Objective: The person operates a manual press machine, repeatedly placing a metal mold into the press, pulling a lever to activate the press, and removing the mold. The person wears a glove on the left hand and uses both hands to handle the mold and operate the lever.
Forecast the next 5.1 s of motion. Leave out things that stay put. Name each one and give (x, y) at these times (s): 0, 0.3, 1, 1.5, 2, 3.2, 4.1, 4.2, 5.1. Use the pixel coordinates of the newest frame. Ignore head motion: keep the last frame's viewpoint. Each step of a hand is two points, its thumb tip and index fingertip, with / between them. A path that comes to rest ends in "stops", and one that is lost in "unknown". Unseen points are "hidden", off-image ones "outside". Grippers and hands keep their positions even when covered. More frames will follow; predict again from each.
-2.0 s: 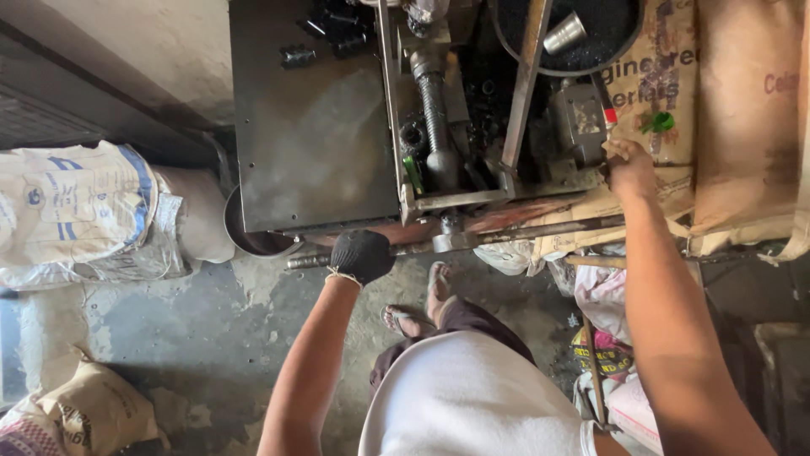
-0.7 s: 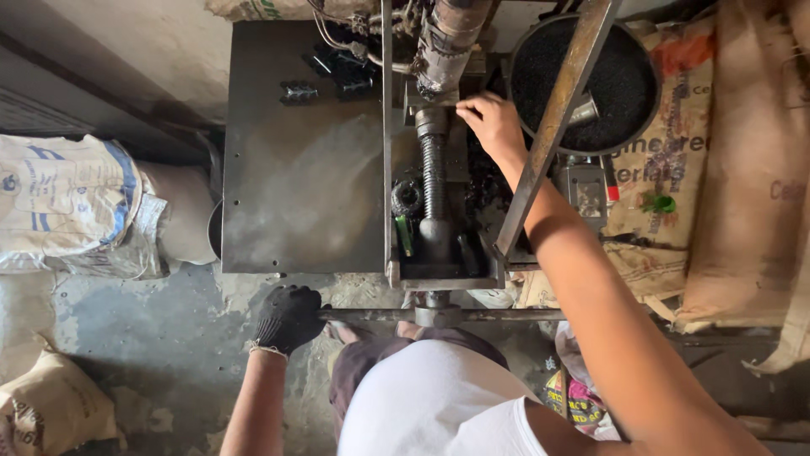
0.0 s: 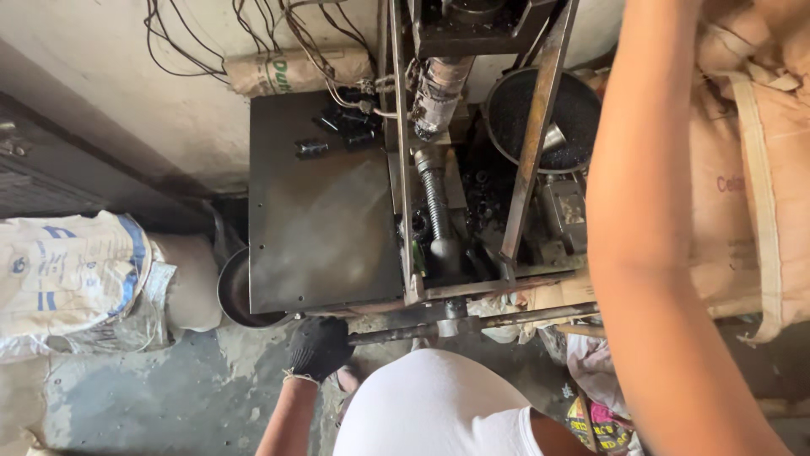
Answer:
long steel screw handle bar: (456, 326) (454, 326) (463, 328) (415, 327) (448, 326) (459, 331) stops
left hand: (347, 341)/(342, 338) (344, 345)/(333, 343) (368, 346)/(363, 349) (333, 302)/(339, 294) (320, 306)/(327, 299) (405, 139)/(384, 127) (403, 143)/(386, 130) (403, 143)/(386, 129) (410, 145)/(388, 136)

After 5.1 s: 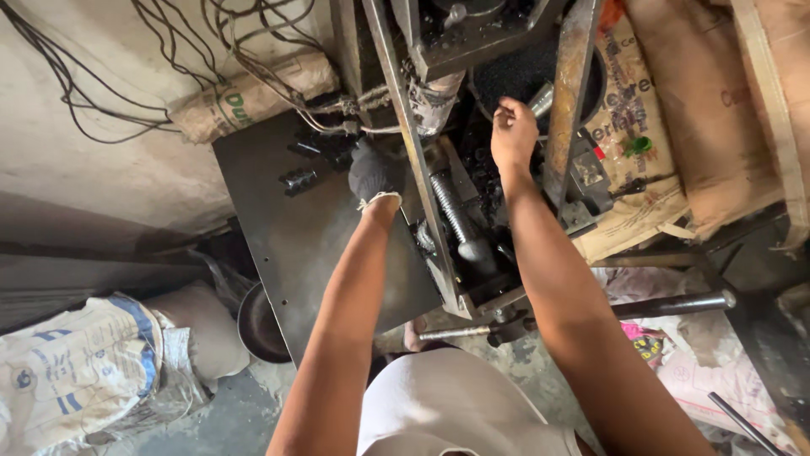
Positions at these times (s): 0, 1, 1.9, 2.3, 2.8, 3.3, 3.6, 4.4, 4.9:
metal mold: (408, 149) (340, 296) (379, 290) (375, 297) (336, 305) (337, 305) (338, 302) (323, 310) (346, 293)
black molded plastic piece: hidden hidden hidden hidden (350, 290) (341, 238) (341, 205) (316, 148) (316, 148)
left hand: (406, 147)/(378, 142) (364, 316)/(318, 276) (393, 303)/(381, 245) (382, 309)/(380, 257) (347, 332)/(296, 299) (347, 342)/(289, 304) (350, 339)/(298, 299) (331, 338)/(299, 288) (359, 302)/(328, 288)
right hand: (499, 108)/(502, 100) (484, 193)/(485, 174) (489, 253)/(490, 245) (491, 257)/(493, 249) (376, 268)/(383, 249) (351, 226)/(361, 225) (348, 210)/(344, 195) (352, 334)/(321, 285) (440, 308)/(443, 293)

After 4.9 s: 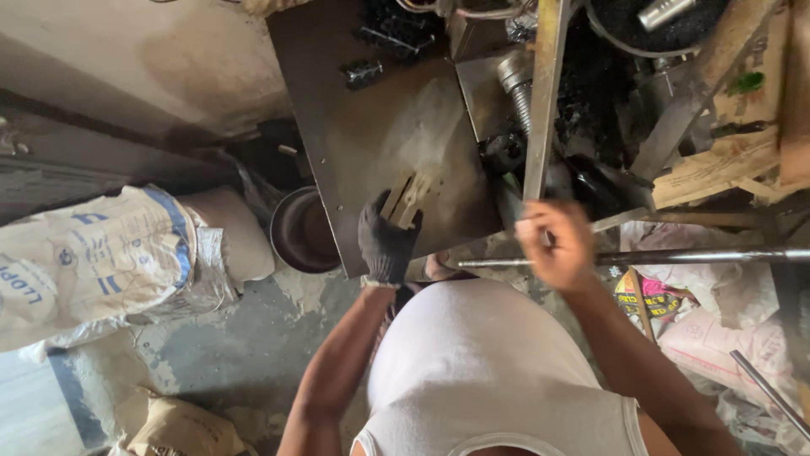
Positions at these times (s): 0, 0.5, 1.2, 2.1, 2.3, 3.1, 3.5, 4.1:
metal mold: (408, 200) (477, 64) (487, 57) (507, 47) stops
long steel screw handle bar: (592, 260) (592, 260) (592, 260) (598, 254) (571, 262) (573, 255) (563, 265) (537, 262)
left hand: (418, 212)/(388, 192) (482, 90)/(454, 64) (482, 72)/(473, 69) (452, 160)/(452, 143) (402, 219)/(404, 202) (426, 252)/(433, 234) (478, 291)/(474, 278) (438, 307)/(423, 305)
right hand: (523, 223)/(533, 207) (580, 177)/(590, 164) (576, 182)/(583, 178) (707, 256)/(717, 243) (684, 266)/(684, 252) (802, 241)/(794, 248) (798, 218)/(795, 215) (713, 187)/(697, 186)

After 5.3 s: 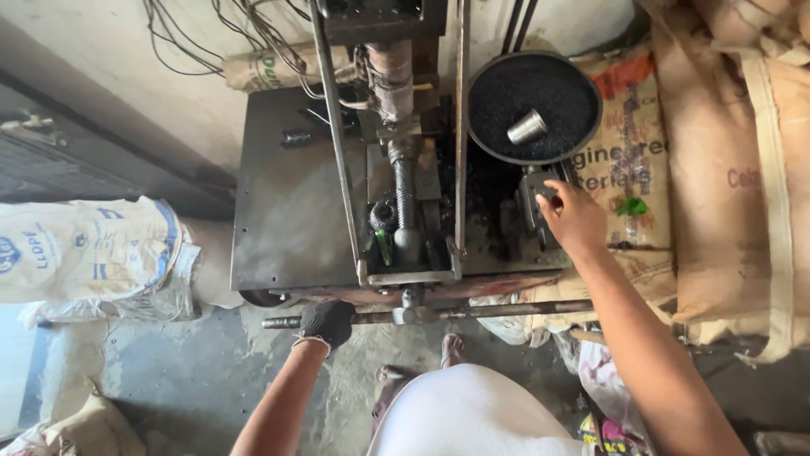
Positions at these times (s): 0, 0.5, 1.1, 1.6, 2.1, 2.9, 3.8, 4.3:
red-tipped switch lever: (554, 200) (548, 181) (552, 181) (554, 182) (555, 181) (564, 176) (577, 195) (577, 195)
left hand: (346, 319)/(349, 318) (350, 321)/(344, 325) (356, 325)/(346, 327) (356, 325)/(345, 328) (356, 326)/(344, 329) (356, 325)/(344, 328) (354, 314)/(346, 312) (348, 316)/(333, 314)
right hand: (540, 200)/(549, 186) (540, 178)/(541, 176) (545, 177)/(544, 173) (546, 176)/(545, 172) (548, 179)/(546, 175) (561, 174)/(557, 166) (576, 237)/(578, 225) (571, 234)/(569, 232)

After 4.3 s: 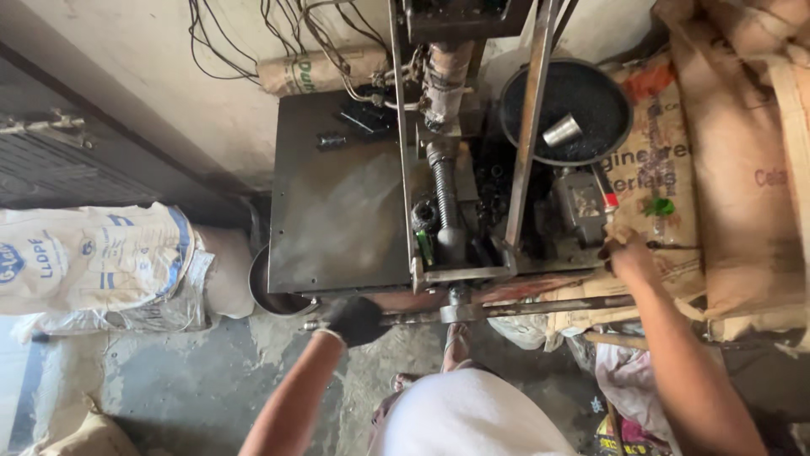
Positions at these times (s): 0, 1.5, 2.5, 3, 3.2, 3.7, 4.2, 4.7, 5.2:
long steel screw handle bar: (461, 313) (463, 325) (467, 323) (466, 314) (470, 310) (475, 309) (471, 309) (480, 316) (477, 315)
small steel cup: (562, 130) (562, 130) (589, 98) outside outside outside (616, 55) (586, 130) (586, 130)
red-tipped switch lever: (611, 200) (611, 200) (611, 200) (611, 200) (611, 200) (611, 200) (611, 200) (630, 194) (621, 180)
left hand: (392, 325)/(375, 324) (373, 330)/(363, 328) (373, 325)/(365, 322) (375, 320)/(367, 316) stops
right hand: (608, 239)/(604, 237) (608, 152)/(610, 150) (588, 108)/(594, 105) outside outside outside (619, 36)/(647, 22) (617, 203)/(626, 193) (616, 171)/(619, 170)

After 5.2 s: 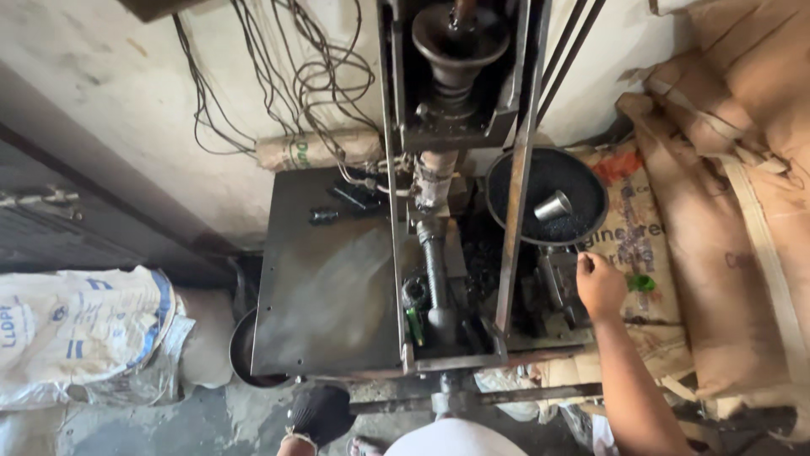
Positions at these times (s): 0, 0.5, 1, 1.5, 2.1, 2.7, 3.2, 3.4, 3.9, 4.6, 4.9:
long steel screw handle bar: (451, 402) (470, 410) (485, 397) (485, 397) (478, 415) (494, 416) (483, 415) (446, 423) (492, 423) (453, 408) (458, 408)
red-tipped switch lever: (587, 262) (600, 269) (595, 263) (604, 277) (613, 291) stops
left hand: (349, 411)/(338, 410) (349, 420)/(341, 419) (359, 430)/(356, 427) (360, 432)/(350, 425) (346, 424)/(338, 420) (356, 419)/(345, 422) (386, 413)/(391, 397) (337, 371)/(341, 363) (315, 369)/(321, 360) (330, 349)/(339, 336) (370, 250)/(375, 244)
right hand: (581, 254)/(585, 254) (595, 258)/(601, 263) (583, 254)/(584, 261) (604, 287)/(603, 286) (636, 336)/(634, 332) (704, 370)/(680, 390) (542, 399)/(541, 403) (371, 442)/(382, 438) (483, 403)/(489, 406) (635, 378)/(636, 391) (479, 204)/(480, 205)

